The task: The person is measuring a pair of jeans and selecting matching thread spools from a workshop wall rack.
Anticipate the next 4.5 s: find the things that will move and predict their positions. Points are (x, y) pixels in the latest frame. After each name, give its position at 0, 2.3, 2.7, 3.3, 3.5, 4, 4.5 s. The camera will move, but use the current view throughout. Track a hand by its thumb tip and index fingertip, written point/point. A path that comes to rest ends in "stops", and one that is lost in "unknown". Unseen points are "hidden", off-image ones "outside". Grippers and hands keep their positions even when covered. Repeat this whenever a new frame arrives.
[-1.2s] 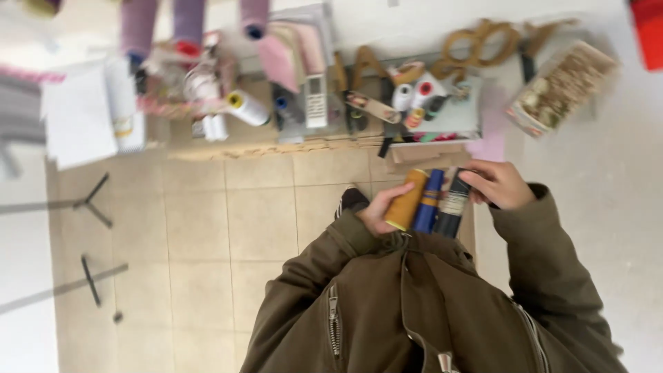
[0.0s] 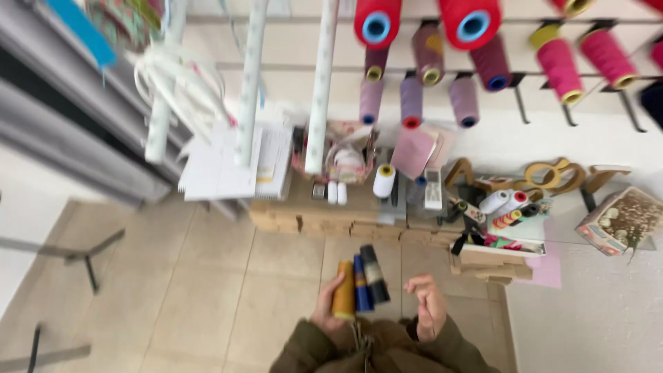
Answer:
bunch of three thread spools (mustard, blue, black): (360, 284) hidden (217, 350) outside outside outside hidden
right hand: (422, 301)/(422, 304) (382, 237)/(378, 251) (251, 300)/(257, 301) outside outside outside unknown

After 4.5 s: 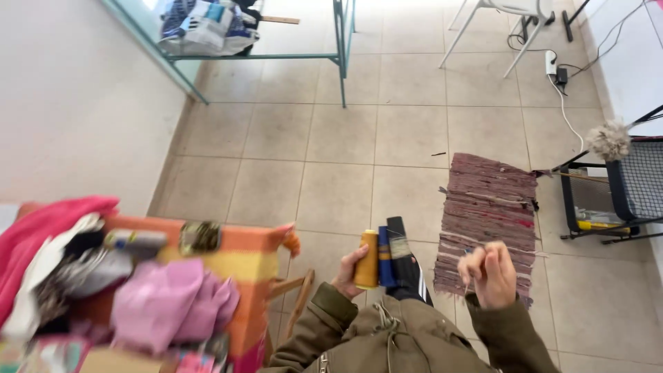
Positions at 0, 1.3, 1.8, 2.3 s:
bunch of three thread spools (mustard, blue, black): (384, 256) outside outside outside
left hand: (365, 247)/(383, 246) outside outside outside
right hand: (495, 255)/(488, 260) outside outside outside

